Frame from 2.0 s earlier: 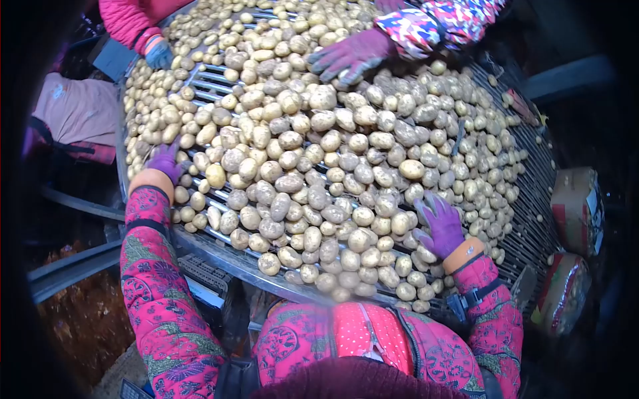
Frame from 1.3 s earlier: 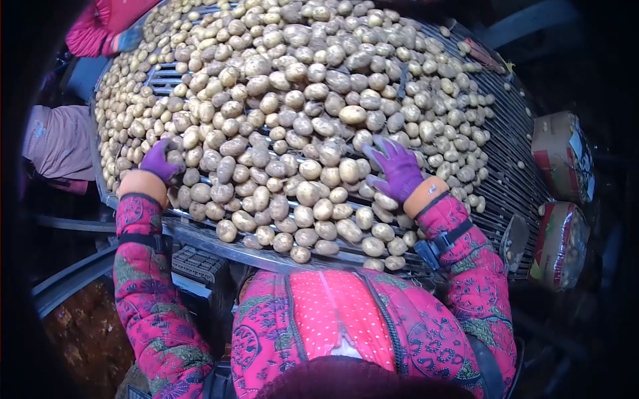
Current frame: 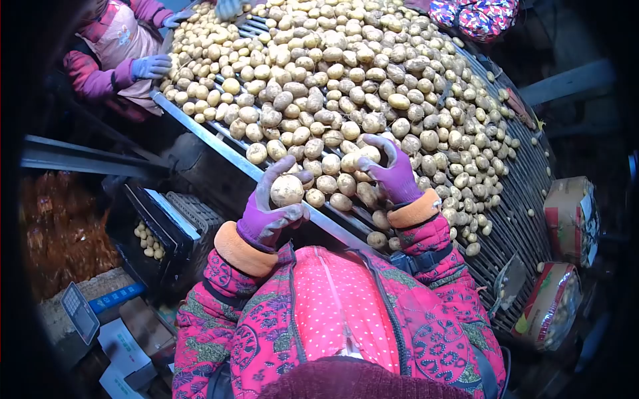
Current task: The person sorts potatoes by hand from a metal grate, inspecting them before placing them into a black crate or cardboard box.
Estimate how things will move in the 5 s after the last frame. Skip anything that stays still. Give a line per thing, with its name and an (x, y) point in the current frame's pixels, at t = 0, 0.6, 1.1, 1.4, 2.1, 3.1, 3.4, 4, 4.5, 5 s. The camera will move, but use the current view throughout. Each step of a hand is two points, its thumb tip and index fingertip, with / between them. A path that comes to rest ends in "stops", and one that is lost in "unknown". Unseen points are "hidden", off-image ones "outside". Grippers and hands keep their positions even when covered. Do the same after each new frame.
round pale potato: (287, 191) (214, 258) hidden hidden hidden hidden hidden hidden hidden hidden
oval yellow potato: (368, 156) (353, 169) (342, 187) (331, 201) (300, 189) (306, 227) (283, 231) (257, 221) (257, 216) (231, 218)
oval yellow potato: hidden hidden hidden (442, 144) (407, 128) (368, 206) (298, 209) (261, 193) (256, 190) (225, 192)
oval yellow potato: hidden hidden hidden hidden hidden hidden hidden (348, 187) (277, 199) (245, 197)
left hand: (299, 210)/(288, 159) (229, 267)/(214, 241) (294, 205)/(295, 181) (337, 204)/(339, 185) (293, 165)/(309, 167) (319, 210)/(328, 191) (291, 211)/(314, 194) (243, 181)/(277, 181) (240, 176)/(276, 177) (207, 182)/(239, 181)
right hand: (359, 161)/(364, 141) (356, 162)/(349, 149) (344, 190)/(333, 171) (460, 184)/(460, 166) (406, 147)/(420, 121) (361, 215)/(366, 188) (353, 199)/(344, 183) (346, 196)/(340, 174) (349, 176)/(361, 141) (389, 196)/(407, 168)

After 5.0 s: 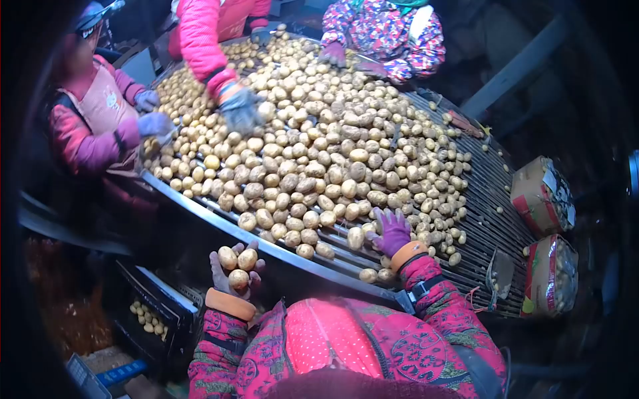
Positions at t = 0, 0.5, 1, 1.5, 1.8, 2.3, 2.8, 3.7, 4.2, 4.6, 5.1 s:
oval yellow potato: (239, 279) (162, 325) hidden hidden hidden hidden hidden hidden hidden hidden hidden
oval yellow potato: (228, 258) (148, 322) hidden hidden hidden hidden hidden hidden hidden hidden hidden
oval yellow potato: (248, 259) (157, 313) hidden hidden hidden hidden hidden hidden hidden hidden hidden
left hand: (211, 250)/(240, 246) (139, 316)/(148, 315) (234, 221)/(223, 202) (264, 211)/(256, 181) (264, 212)/(254, 182) (263, 210)/(253, 182) (261, 208)/(252, 180) (257, 207)/(246, 183) stops
right hand: (368, 236)/(377, 209) (368, 233)/(372, 207) (367, 245)/(372, 217) (340, 178)/(335, 157) (355, 128)/(355, 106) (393, 175)/(395, 160) (444, 235)/(457, 215) (439, 257)/(456, 241) (417, 253)/(436, 226) (383, 202)/(377, 173) (426, 179)/(435, 157)

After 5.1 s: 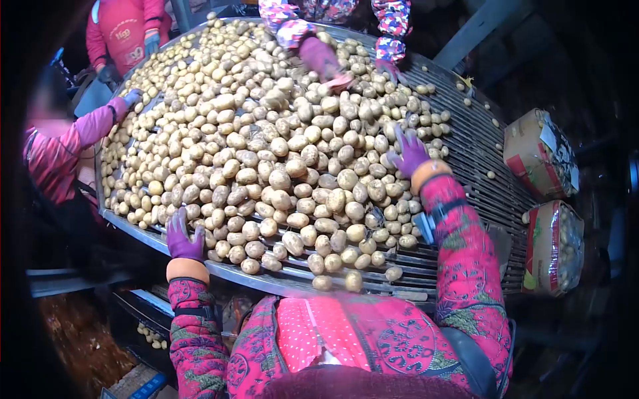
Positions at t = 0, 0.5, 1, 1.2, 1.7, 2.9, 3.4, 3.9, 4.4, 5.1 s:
right hand: (387, 156)/(396, 127) (394, 208)/(403, 175) (392, 208)/(403, 174) (393, 208)/(402, 174) (393, 206)/(403, 172) (392, 205)/(402, 171) (392, 206)/(402, 172) (391, 204)/(402, 172) (390, 204)/(401, 172) (390, 210)/(399, 178)

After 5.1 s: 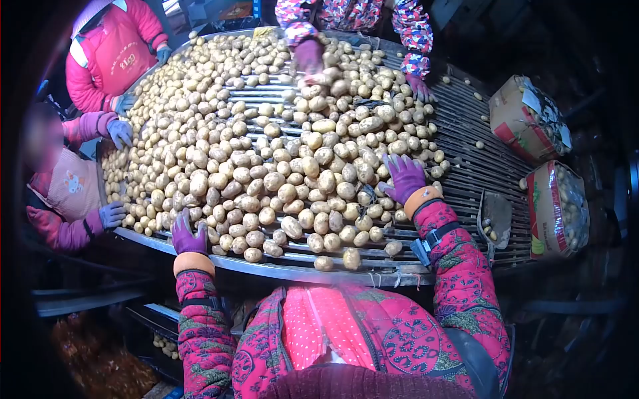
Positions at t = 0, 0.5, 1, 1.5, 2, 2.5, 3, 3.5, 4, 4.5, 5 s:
left hand: (203, 226)/(185, 208) (202, 226)/(185, 208) (202, 226)/(185, 208) (202, 226)/(185, 208) (201, 226)/(185, 209) (202, 225)/(185, 208) (204, 226)/(185, 210) (190, 229)/(173, 212) (195, 227)/(179, 212) stops

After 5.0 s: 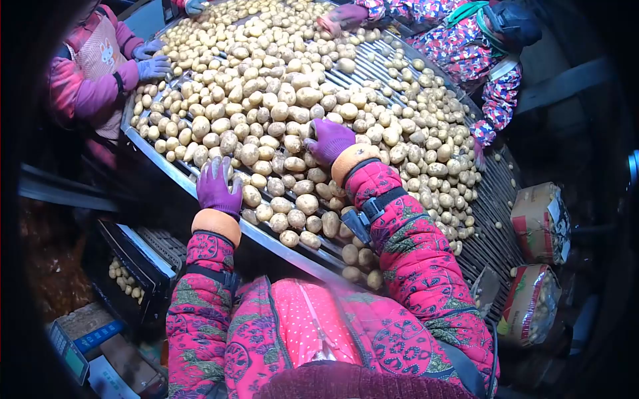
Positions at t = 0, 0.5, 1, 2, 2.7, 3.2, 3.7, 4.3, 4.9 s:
pale yellow potato: (309, 131) (306, 131) (353, 201) hidden hidden hidden hidden hidden hidden
scarred oval potato: hidden hidden hidden (439, 228) (407, 226) (250, 244) (262, 252) (306, 275) (254, 263)
oblong pale potato: hidden hidden hidden hidden hidden (335, 229) (330, 221) (333, 234) (258, 240)
left hand: (237, 180)/(226, 157) (237, 179)/(226, 156) (350, 212)/(351, 184) (214, 314)/(205, 302) (356, 241)/(353, 215) (245, 236)/(248, 215) (246, 231)/(264, 231) (311, 261)/(327, 229) (249, 238)/(261, 215)
right hand: (307, 143)/(316, 128) (305, 140)/(310, 131) (360, 204)/(332, 221) (437, 236)/(446, 222) (404, 241)/(405, 209) (379, 207)/(378, 188) (334, 227)/(328, 214) (331, 242)/(330, 218) (364, 282)/(370, 244)

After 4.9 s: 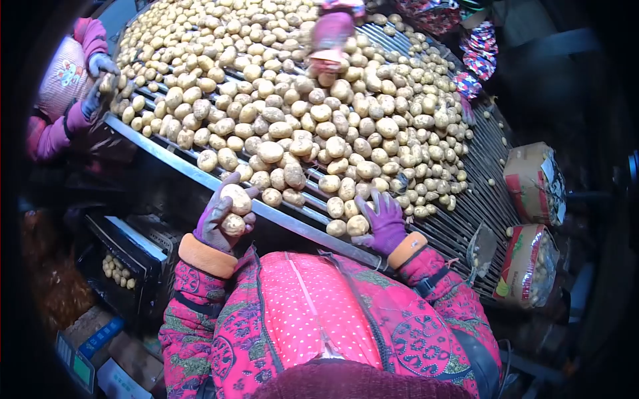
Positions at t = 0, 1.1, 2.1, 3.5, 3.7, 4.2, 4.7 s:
round yellow potato: hidden hidden hidden hidden hidden (314, 95) (270, 154)
left hand: (224, 196)/(238, 174) (194, 297)/(186, 285) (288, 198)/(297, 157) (288, 195)/(289, 153) (288, 191)/(291, 150) (257, 191)/(242, 166) (233, 189)/(246, 161)
right hand: (355, 240)/(358, 198) (330, 201)/(325, 181) (392, 197)/(406, 164) (371, 110)/(371, 92) (403, 107)/(405, 92) (314, 103)/(310, 83) (273, 174)/(264, 131)

